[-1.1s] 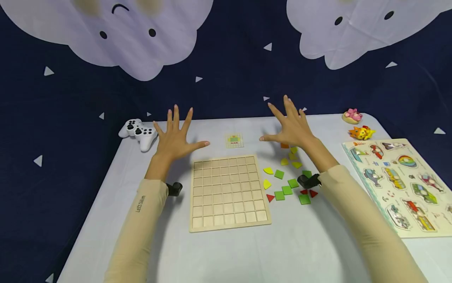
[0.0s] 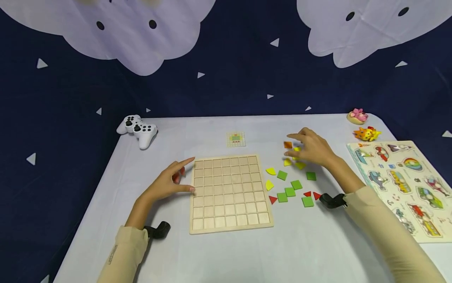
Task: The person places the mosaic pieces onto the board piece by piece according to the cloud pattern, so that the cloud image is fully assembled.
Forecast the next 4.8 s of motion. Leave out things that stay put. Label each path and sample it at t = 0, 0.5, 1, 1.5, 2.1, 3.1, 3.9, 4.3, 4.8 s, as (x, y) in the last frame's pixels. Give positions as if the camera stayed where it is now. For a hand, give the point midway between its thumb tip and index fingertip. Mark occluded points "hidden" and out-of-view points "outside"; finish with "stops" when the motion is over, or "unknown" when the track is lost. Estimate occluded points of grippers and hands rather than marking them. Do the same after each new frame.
orange square mosaic tile: (288, 145) (288, 145) (288, 144) (288, 146) (282, 146) (249, 161) (232, 168) (227, 170) (225, 171)
left hand: (194, 174) (196, 183) stops
right hand: (288, 145) (289, 145) (289, 146) (290, 149) (284, 148) (249, 163) (233, 169) (228, 171) (226, 172)

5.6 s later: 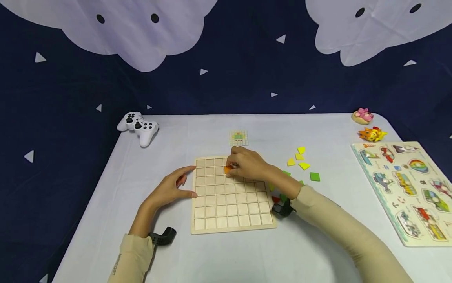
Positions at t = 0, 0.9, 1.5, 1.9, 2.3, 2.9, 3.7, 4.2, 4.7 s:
yellow quarter-circle mosaic tile: (291, 163) (291, 163) (289, 162) (278, 161) (254, 162) (227, 169) (220, 172) stops
right hand: (228, 171) (290, 162) (293, 164) (282, 163) (258, 164) (231, 170) (221, 173) (221, 170) (271, 153)

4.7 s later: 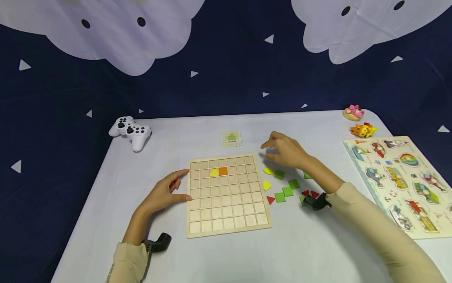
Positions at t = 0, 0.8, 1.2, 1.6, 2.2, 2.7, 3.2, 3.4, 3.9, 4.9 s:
yellow quarter-circle mosaic tile: (294, 149) (293, 149) (293, 149) (294, 148) (294, 146) (292, 144) (295, 144) (295, 145) (295, 147) (266, 149)
right hand: (264, 153) (298, 149) (298, 148) (297, 151) (297, 148) (294, 147) (295, 146) (297, 144) (298, 147) (270, 152)

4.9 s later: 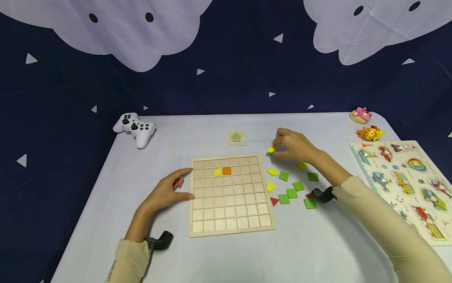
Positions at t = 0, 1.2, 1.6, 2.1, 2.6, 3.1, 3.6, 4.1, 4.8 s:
yellow quarter-circle mosaic tile: (271, 150) (213, 177) (208, 181) stops
right hand: (275, 152) (215, 178) (209, 182) (210, 183) (220, 177) (267, 172) (276, 174) stops

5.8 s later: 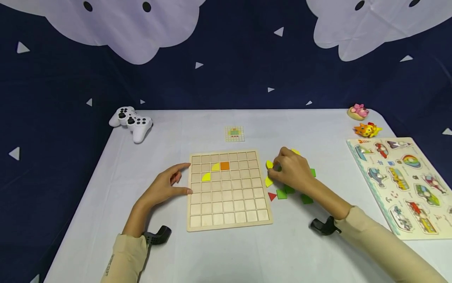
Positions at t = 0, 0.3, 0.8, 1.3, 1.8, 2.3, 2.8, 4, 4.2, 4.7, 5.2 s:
yellow quarter-circle mosaic tile: (269, 164) (263, 166) (241, 174) (218, 184) (208, 186) stops
right hand: (274, 170) (267, 170) (246, 178) (225, 189) (216, 191) (212, 188) (212, 187) (272, 184) stops

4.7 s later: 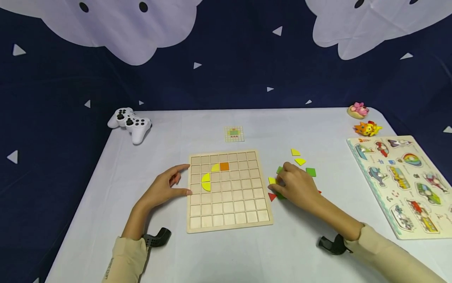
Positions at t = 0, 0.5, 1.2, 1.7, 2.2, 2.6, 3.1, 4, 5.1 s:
yellow quarter-circle mosaic tile: (272, 181) (271, 179) (258, 170) (238, 166) (233, 165) stops
right hand: (275, 186) (274, 185) (261, 175) (240, 170) (233, 167) (233, 167) (233, 167) (284, 154) (293, 153)

